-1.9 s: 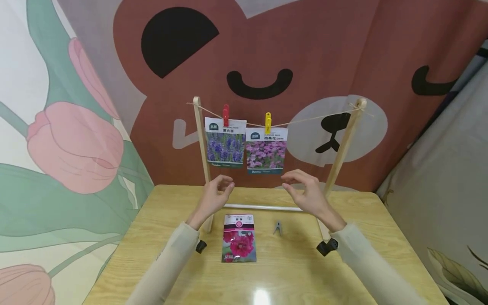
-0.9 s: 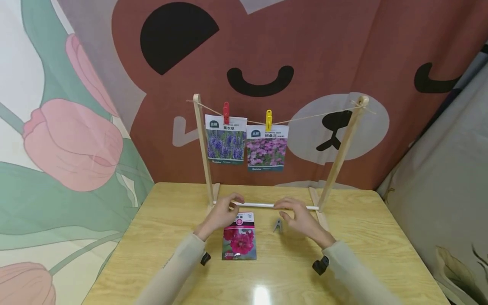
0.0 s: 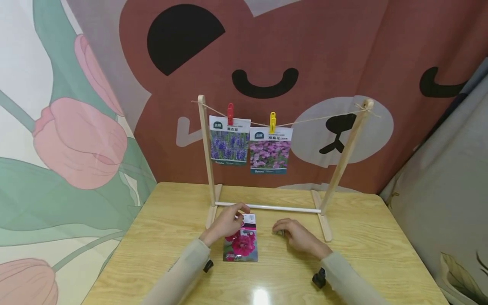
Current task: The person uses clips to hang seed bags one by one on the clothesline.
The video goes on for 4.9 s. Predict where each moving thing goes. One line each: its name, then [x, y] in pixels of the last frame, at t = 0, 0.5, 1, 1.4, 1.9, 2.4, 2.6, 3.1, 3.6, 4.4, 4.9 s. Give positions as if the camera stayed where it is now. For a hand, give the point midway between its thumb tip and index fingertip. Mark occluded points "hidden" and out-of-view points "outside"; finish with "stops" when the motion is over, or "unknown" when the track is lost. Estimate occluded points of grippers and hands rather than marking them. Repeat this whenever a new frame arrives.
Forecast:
seed packet with large magenta flower: [241, 238] [241, 235] [242, 235] [243, 239] [243, 240] [243, 243] [240, 244] [239, 247] [242, 249] [254, 236] [262, 226]
small gray clip: [280, 231] [284, 230] [286, 230] [286, 230] [286, 231] [286, 229] [285, 229] [287, 225] [292, 221] [303, 210] [314, 202]
left hand: [248, 215] [251, 222] [254, 235] [254, 237] [256, 240] [254, 242] [252, 242] [253, 237] [253, 236] [256, 224] [258, 217]
right hand: [281, 232] [284, 229] [284, 230] [283, 231] [283, 231] [281, 231] [280, 231] [283, 226] [288, 221] [301, 206] [313, 198]

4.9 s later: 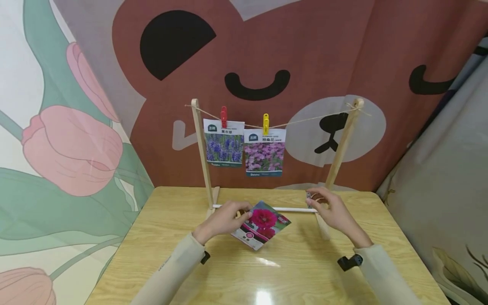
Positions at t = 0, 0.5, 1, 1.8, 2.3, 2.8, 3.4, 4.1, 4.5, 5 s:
seed packet with large magenta flower: [259, 225] [268, 215] [276, 206] [283, 189] [287, 181] [291, 174] [294, 170] [298, 168] [302, 164] [307, 158]
small gray clip: [310, 200] [314, 192] [322, 182] [333, 164] [332, 158] [334, 150] [335, 141] [331, 128] [329, 122] [329, 118]
left hand: [255, 217] [261, 209] [266, 198] [270, 182] [274, 174] [277, 168] [281, 164] [285, 159] [289, 156] [294, 152]
right hand: [309, 196] [314, 189] [323, 178] [335, 161] [334, 154] [338, 146] [339, 137] [333, 124] [332, 117] [334, 109]

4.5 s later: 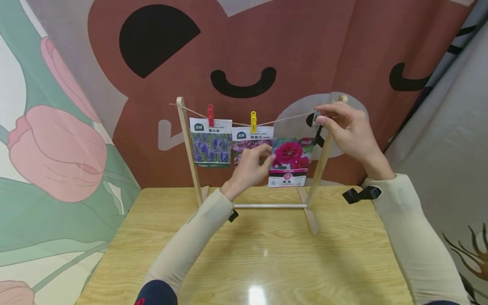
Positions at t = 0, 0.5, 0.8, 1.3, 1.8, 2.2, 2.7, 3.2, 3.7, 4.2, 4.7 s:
seed packet with large magenta flower: [291, 163] [295, 156] [297, 154] [297, 154] [298, 155] [298, 151] [299, 150] stops
small gray clip: [316, 119] [316, 116] [316, 113] [313, 110] [312, 109] [310, 108] [307, 115] [305, 118] [305, 119] [302, 117] [303, 115]
left hand: [278, 155] [283, 150] [285, 148] [284, 147] [285, 148] [285, 144] [286, 144] [285, 143] [286, 142] [285, 142] [279, 144]
right hand: [319, 115] [321, 107] [321, 103] [318, 101] [318, 99] [315, 97] [311, 104] [308, 108] [306, 110] [307, 110] [317, 109]

